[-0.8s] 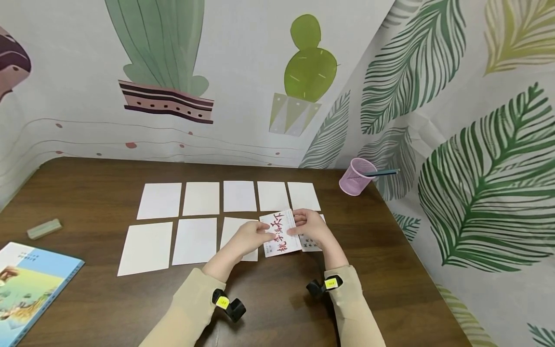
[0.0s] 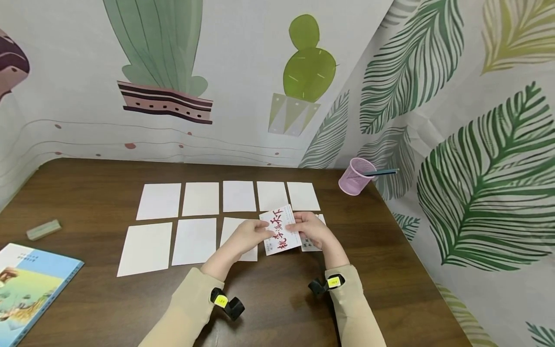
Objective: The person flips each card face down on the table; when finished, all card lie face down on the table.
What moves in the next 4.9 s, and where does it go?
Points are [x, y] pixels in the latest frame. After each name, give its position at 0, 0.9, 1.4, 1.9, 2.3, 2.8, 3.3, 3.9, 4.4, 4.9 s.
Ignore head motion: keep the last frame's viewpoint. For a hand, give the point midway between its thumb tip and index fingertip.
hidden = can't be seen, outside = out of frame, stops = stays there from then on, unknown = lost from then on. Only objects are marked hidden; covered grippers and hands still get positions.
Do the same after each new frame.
white card with red calligraphy on one side: [280, 229] [271, 214] [273, 217] [280, 222] [279, 230] stops
left hand: [272, 229] [275, 211] [268, 214] [265, 222] [264, 228] [265, 227] [268, 229] [274, 225] [300, 226] [308, 223]
right hand: [285, 224] [276, 208] [281, 213] [293, 215] [293, 221] [292, 224] [294, 222] [320, 220] [326, 224] [325, 226]

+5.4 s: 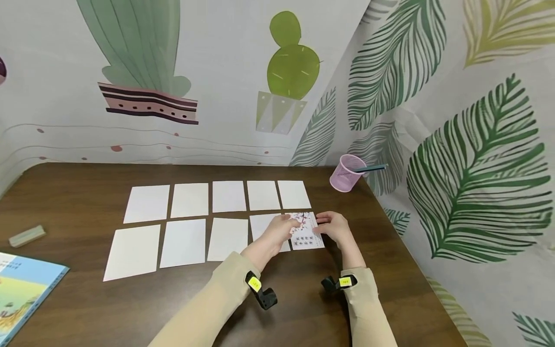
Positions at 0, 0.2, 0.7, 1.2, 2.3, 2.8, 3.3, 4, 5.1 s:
white card with pink blossoms on one side: [304, 230] [305, 229] [308, 229] [308, 227] [306, 206] [304, 204] [313, 215] [308, 228] [306, 229]
left hand: [296, 221] [292, 219] [296, 221] [300, 224] [304, 210] [310, 211] [299, 210] [297, 226] [294, 226]
right hand: [316, 224] [317, 224] [318, 225] [317, 224] [304, 205] [310, 205] [326, 213] [321, 222] [319, 224]

